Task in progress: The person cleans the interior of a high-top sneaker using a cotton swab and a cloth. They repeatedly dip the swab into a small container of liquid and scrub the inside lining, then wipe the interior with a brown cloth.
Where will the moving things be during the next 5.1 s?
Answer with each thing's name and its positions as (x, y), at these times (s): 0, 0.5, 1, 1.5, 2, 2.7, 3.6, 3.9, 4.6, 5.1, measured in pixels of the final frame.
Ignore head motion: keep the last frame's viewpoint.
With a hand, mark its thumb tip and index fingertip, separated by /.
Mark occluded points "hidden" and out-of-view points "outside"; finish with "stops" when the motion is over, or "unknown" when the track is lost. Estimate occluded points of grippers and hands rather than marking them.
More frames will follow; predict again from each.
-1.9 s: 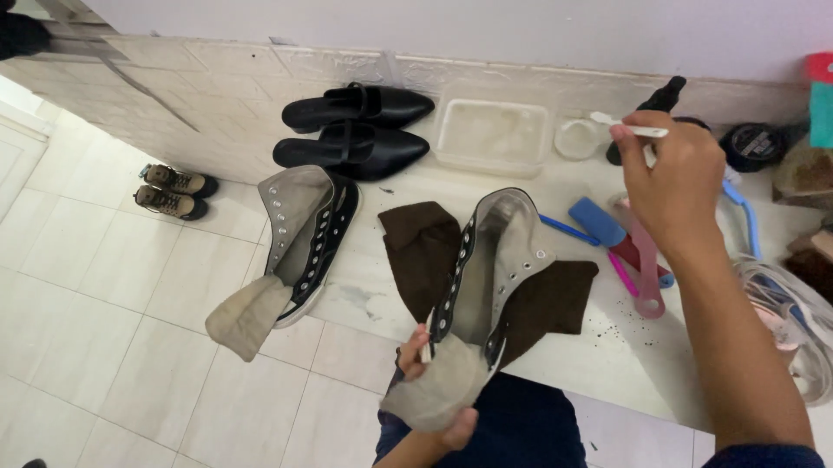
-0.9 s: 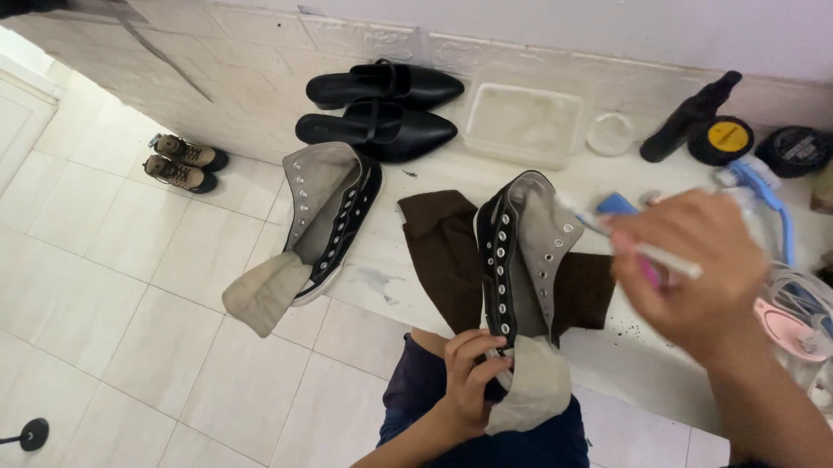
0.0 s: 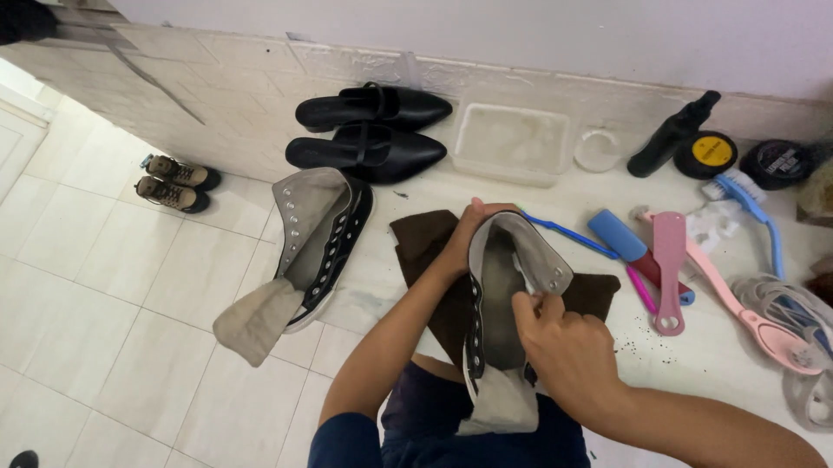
black high-top sneaker: (505, 312) (502, 289) (495, 297) (494, 300) (499, 282) stops
white toothbrush: (528, 289) (600, 266) (610, 141) (546, 283) (498, 275) (499, 270) (494, 270) (492, 266) (489, 269) (489, 292)
left hand: (480, 198)/(524, 235) (443, 199)/(511, 215) (443, 195)/(514, 219) (424, 183)/(499, 212) (451, 176)/(508, 221) (444, 183)/(506, 228) stops
right hand: (553, 303)/(544, 314) (635, 288)/(617, 276) (642, 154)/(635, 163) (582, 339)/(566, 282) (511, 326)/(502, 286) (505, 312)/(503, 270) (505, 314)/(498, 265) (504, 304)/(497, 266) (497, 313)/(491, 269) (505, 338)/(490, 294)

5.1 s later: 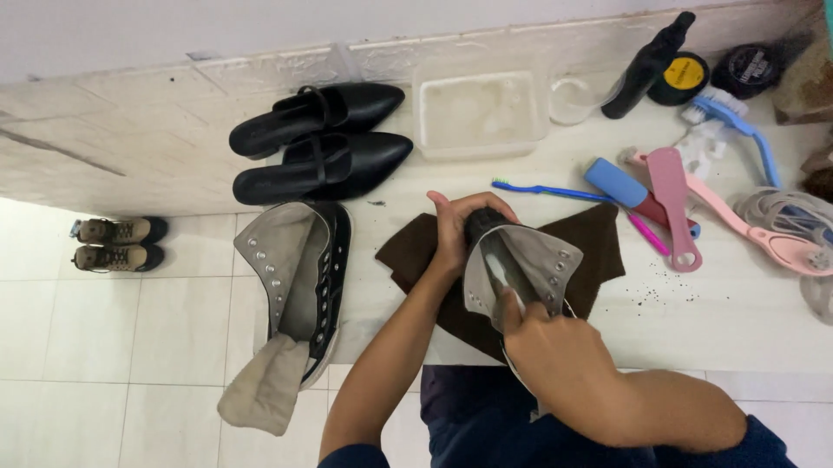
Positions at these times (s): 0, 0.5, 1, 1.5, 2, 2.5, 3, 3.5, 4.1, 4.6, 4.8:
white toothbrush: (506, 286) (497, 291) (491, 284) (492, 282) (498, 285) (502, 283) (510, 279) (499, 266) (500, 287) (502, 302) (503, 299)
right hand: (537, 330)/(508, 289) (528, 335)/(500, 294) (513, 336)/(494, 288) (513, 334)/(492, 286) (525, 333)/(498, 290) (527, 331)/(501, 288) (532, 326)/(509, 284) (523, 306)/(497, 267) (536, 329)/(501, 292) (534, 347)/(502, 307) (537, 352)/(506, 304)

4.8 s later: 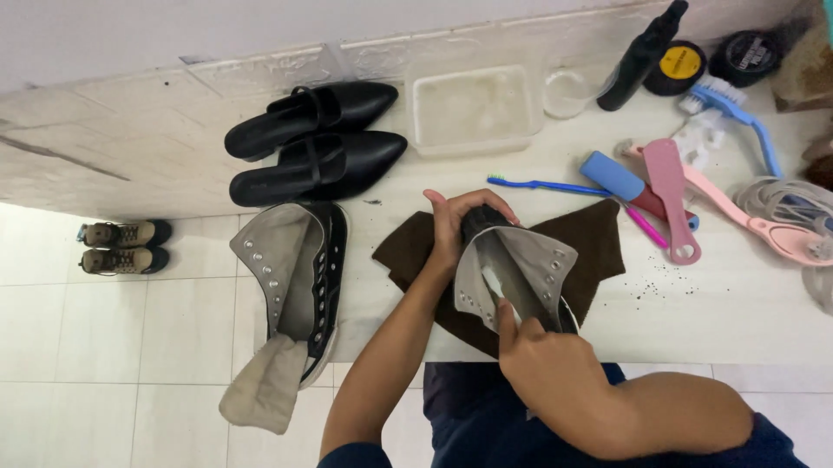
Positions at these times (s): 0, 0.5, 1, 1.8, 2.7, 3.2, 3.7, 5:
black high-top sneaker: (514, 281) (513, 277) (515, 272) (521, 273) (519, 291) (518, 307) (488, 353) outside
white toothbrush: (501, 295) (494, 277) (500, 263) (519, 262) (520, 279) (648, 270) (669, 287) (669, 287)
brown cloth: (588, 250) (588, 250) (588, 250) (588, 250) (588, 250) (588, 250) (588, 250) (575, 341)
left hand: (426, 193)/(512, 221) (428, 193)/(512, 224) (431, 190)/(512, 222) (434, 189)/(510, 214) (428, 187)/(509, 217) (413, 181)/(503, 220) (310, 279)/(451, 260) outside/(489, 354)
right hand: (535, 347)/(503, 300) (520, 321)/(493, 279) (522, 308)/(502, 264) (541, 310)/(519, 261) (568, 337)/(528, 286) (660, 319)/(658, 278) (555, 319)/(577, 312) (461, 365)/(467, 375)

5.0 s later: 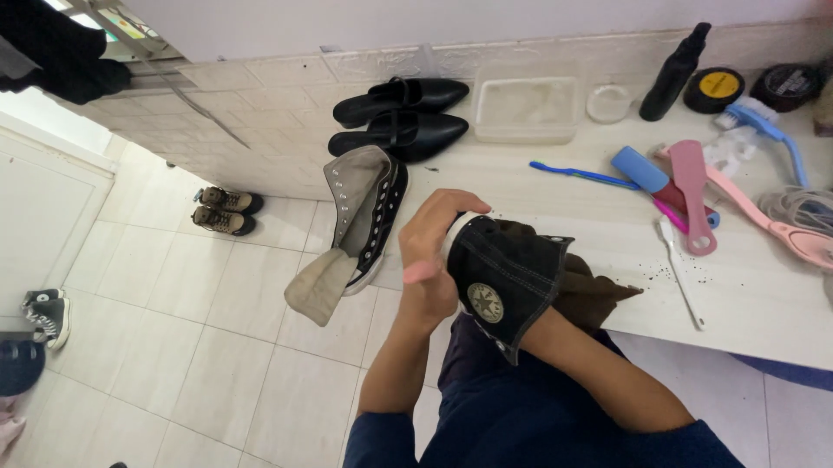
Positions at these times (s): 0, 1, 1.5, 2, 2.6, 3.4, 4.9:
black high-top sneaker: (505, 279) (473, 299) (453, 267) (483, 260) (492, 262) (505, 264) (484, 270)
brown cloth: (575, 283) (564, 292) (561, 303) (572, 284) (572, 255) (574, 254) (606, 249)
left hand: (395, 292)/(489, 213) (327, 285)/(458, 233) (349, 197)/(420, 207) (385, 190)/(446, 204) (473, 232)/(436, 190) (461, 240)/(473, 181) (439, 273)/(417, 239)
right hand: (476, 294)/(480, 306) (501, 327)/(508, 351) (577, 351)/(570, 325) (485, 274)/(448, 261) (494, 251)/(474, 236) (472, 235)/(458, 229) (686, 228)/(689, 217)

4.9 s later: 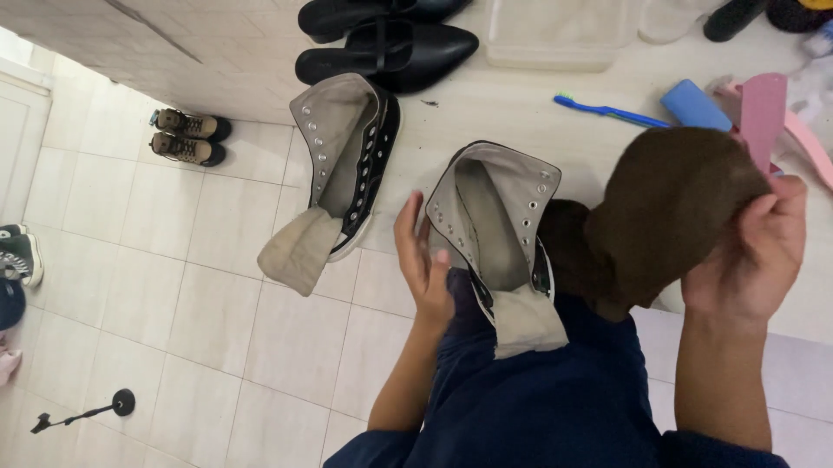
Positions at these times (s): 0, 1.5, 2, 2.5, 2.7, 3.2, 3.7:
black high-top sneaker: (497, 244) (496, 239) (491, 242) (483, 231) stops
white toothbrush: hidden (788, 56) outside (508, 255) (504, 236) (510, 252) (496, 258)
brown cloth: (651, 221) (613, 217) stops
left hand: (440, 248)/(412, 201) (497, 300)/(464, 250) (445, 296)/(428, 264) (416, 232)/(419, 176) (421, 238)/(423, 174) stops
right hand: (766, 201)/(771, 186) outside/(828, 89) outside (536, 288)/(514, 262) (515, 260)/(513, 253) (532, 294)/(510, 257) (521, 291)/(500, 266)

